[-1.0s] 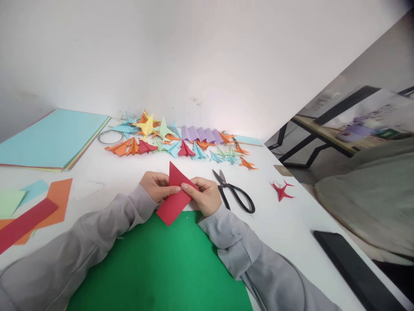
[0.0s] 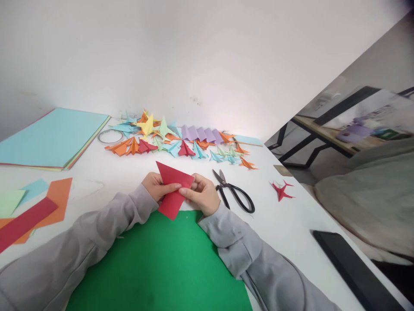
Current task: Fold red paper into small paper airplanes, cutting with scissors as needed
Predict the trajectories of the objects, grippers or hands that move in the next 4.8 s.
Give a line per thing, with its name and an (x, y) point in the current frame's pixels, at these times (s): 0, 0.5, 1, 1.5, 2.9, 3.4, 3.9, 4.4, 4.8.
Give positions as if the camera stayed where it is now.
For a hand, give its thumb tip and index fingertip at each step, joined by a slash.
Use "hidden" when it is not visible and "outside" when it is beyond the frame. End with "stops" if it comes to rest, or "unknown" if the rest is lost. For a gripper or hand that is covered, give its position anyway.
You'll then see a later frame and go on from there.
folded red paper: (174, 184) (175, 187) (174, 186) (173, 185) (173, 185) (169, 205) (169, 206) (171, 201) (172, 203)
left hand: (184, 186)/(182, 188) (184, 189)/(183, 192) (185, 187)/(183, 190) (183, 185)/(181, 188) (159, 155)/(170, 170) (178, 191)/(176, 191) (176, 190)/(177, 190) (174, 185)/(175, 183) (178, 189)/(177, 190)
right hand: (178, 190)/(182, 186) (186, 179)/(185, 199) (195, 174)/(186, 197) (179, 187)/(180, 197) (190, 182)/(190, 185) (178, 195)/(181, 197) (177, 193)/(178, 195) (181, 189)/(182, 193) (177, 191)/(178, 196)

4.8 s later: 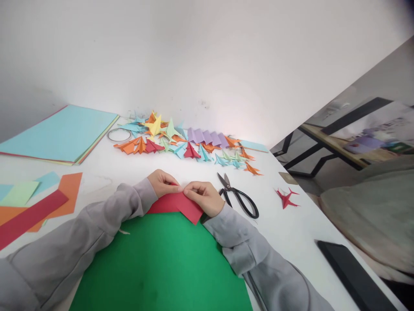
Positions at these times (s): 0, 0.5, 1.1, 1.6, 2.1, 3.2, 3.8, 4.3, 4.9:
folded red paper: (177, 203) (174, 194) (172, 188) (171, 185) (172, 193) (188, 175) (190, 174) (194, 181) (196, 180)
left hand: (184, 190)/(182, 190) (181, 181)/(177, 178) (178, 174)/(171, 172) (176, 164)/(167, 172) (176, 172)/(172, 177) (185, 183)/(178, 179) (185, 186)/(181, 172) (187, 188)/(180, 178) (184, 174)/(184, 174)
right hand: (182, 192)/(183, 196) (192, 191)/(193, 195) (196, 184)/(202, 193) (197, 183)/(205, 192) (187, 190)/(188, 196) (194, 178)/(198, 183) (201, 174)/(201, 175) (185, 189)/(188, 187) (186, 187)/(190, 187)

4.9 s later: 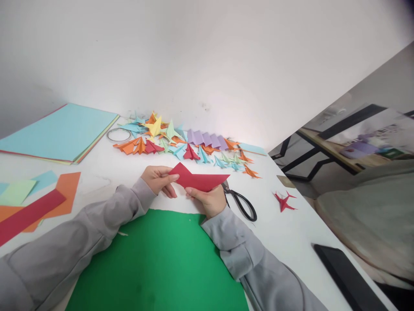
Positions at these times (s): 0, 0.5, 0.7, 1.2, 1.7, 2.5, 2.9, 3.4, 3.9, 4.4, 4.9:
folded red paper: (195, 181) (196, 182) (195, 180) (191, 181) (188, 178) (188, 190) (186, 195) (187, 195) (185, 185) (186, 183) (185, 177)
left hand: (184, 176)/(184, 176) (178, 165)/(173, 158) (187, 187)/(182, 166) (185, 191)/(181, 183) (185, 190)/(177, 179) (184, 199)/(182, 192) (182, 185)/(182, 187) (180, 186)/(179, 188) (181, 180)/(177, 180) (187, 190)/(182, 177) (185, 190)/(179, 172)
right hand: (185, 188)/(189, 189) (185, 189)/(189, 188) (186, 188)/(188, 190) (182, 190)/(182, 191) (181, 187)/(185, 195) (192, 180)/(195, 181) (189, 183)/(188, 184) (208, 173)/(196, 172) (185, 189)/(185, 181) (190, 178)/(186, 183) (182, 188)/(186, 185)

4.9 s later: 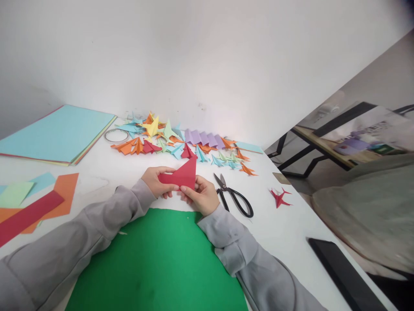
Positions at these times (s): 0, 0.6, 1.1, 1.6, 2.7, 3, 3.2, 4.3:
folded red paper: (182, 176) (171, 176) (171, 175) (182, 178) (179, 177) (177, 178) (175, 178) (165, 177)
left hand: (183, 188)/(177, 171) (179, 182)/(179, 179) (180, 183)/(180, 180) (187, 195)/(179, 197) (176, 180)/(179, 182) (173, 181)/(177, 183) (171, 179)/(175, 181) (162, 176)/(163, 181)
right hand: (180, 187)/(184, 183) (184, 186)/(183, 183) (183, 186)/(183, 182) (200, 171)/(191, 189) (183, 179)/(183, 180) (178, 182)/(177, 182) (178, 182)/(178, 182) (206, 184)/(197, 175)

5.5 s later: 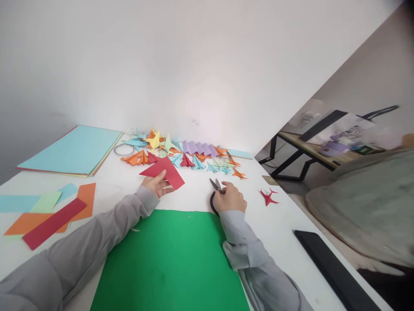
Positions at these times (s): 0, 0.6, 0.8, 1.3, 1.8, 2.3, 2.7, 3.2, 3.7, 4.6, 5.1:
black-handled scissors: (221, 194) (213, 192) (208, 188) (196, 204) (197, 205) (195, 204) (193, 205) (189, 213) (193, 211) stops
left hand: (168, 171)/(169, 173) (165, 171)/(168, 171) (163, 171)/(166, 171) (164, 173)/(166, 173) (165, 175)/(167, 174) (165, 175)/(170, 174) (170, 177)/(172, 180) (180, 182)/(179, 190) (179, 180)/(175, 188) (183, 187)/(179, 197) (181, 187)/(183, 186)
right hand: (216, 191)/(219, 184) (211, 195)/(216, 187) (207, 188)/(210, 180) (206, 188)/(181, 194) (207, 189)/(182, 195) (206, 189)/(182, 194) (197, 198)/(184, 198) (192, 196)/(173, 203) (199, 191)/(177, 191) (202, 192)/(178, 197) (206, 191)/(179, 188)

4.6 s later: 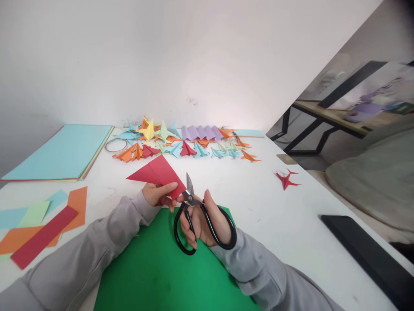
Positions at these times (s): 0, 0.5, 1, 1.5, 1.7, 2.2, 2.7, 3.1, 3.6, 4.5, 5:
folded red paper: (158, 174) (158, 174) (157, 174) (157, 174) (157, 174) (156, 174) (155, 173) (154, 172) (151, 174) stops
black-handled scissors: (197, 212) (198, 210) (197, 213) (198, 214) (198, 214) (198, 217) (200, 217) (200, 215) (199, 217) stops
left hand: (180, 183)/(178, 194) (178, 182)/(181, 181) (175, 183)/(178, 180) (173, 182)/(180, 183) (172, 182)/(181, 184) (171, 184)/(182, 185) (171, 182)/(178, 183) (172, 179)/(182, 182) (173, 181)/(186, 188) (170, 182)/(185, 193) (169, 183)/(184, 194)
right hand: (203, 187)/(176, 194) (209, 185)/(178, 183) (208, 186)/(175, 185) (211, 184)/(175, 185) (211, 185)/(175, 185) (214, 186)/(174, 186) (214, 187)/(175, 186) (212, 186)/(179, 182) (212, 186)/(178, 185) (213, 190)/(177, 187) (214, 191)/(178, 187)

